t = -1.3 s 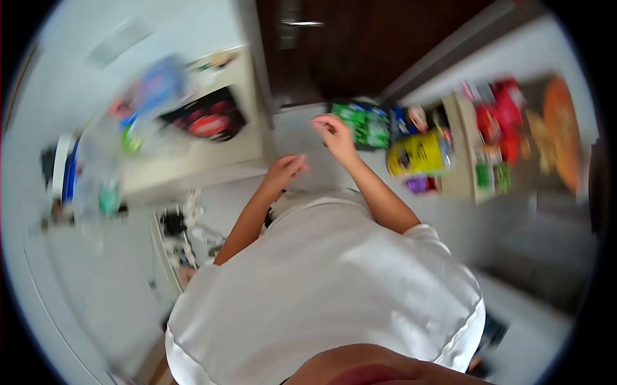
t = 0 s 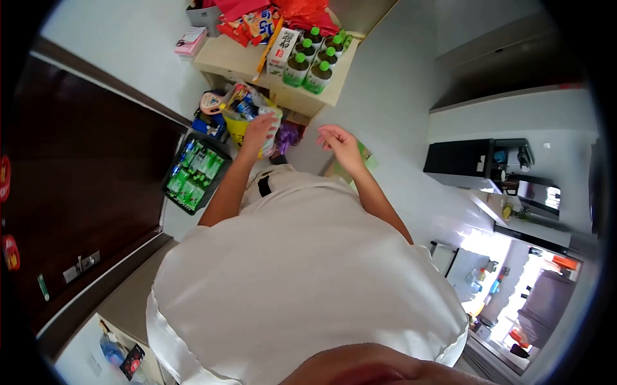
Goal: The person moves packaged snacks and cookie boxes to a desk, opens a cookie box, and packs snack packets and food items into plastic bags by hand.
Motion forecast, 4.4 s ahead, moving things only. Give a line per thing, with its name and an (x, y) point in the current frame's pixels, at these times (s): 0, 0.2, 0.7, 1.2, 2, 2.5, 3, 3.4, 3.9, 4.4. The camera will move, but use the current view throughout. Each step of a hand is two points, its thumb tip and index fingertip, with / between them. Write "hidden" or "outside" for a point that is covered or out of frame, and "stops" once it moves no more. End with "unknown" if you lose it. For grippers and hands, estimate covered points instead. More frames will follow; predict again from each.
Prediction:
silver-white snack packet: hidden hidden hidden hidden hidden (277, 47) (278, 50) (281, 29) (310, 3) (304, 97)
left hand: (270, 120)/(275, 116) (274, 78)/(275, 71) (278, 60)/(272, 49) (284, 58)/(270, 44) (284, 60)/(267, 45) (281, 65)/(284, 51) (282, 67)/(285, 55) (282, 67)/(285, 54) (285, 53)/(276, 50) (309, 95)/(295, 98)
right hand: (323, 133)/(317, 132) (335, 91)/(329, 90) (306, 43)/(300, 39) (288, 46)/(276, 41) (287, 45)/(277, 36) (284, 47)/(284, 43) (280, 54)/(281, 47) (288, 23)/(291, 21) outside (289, 88)/(281, 93)

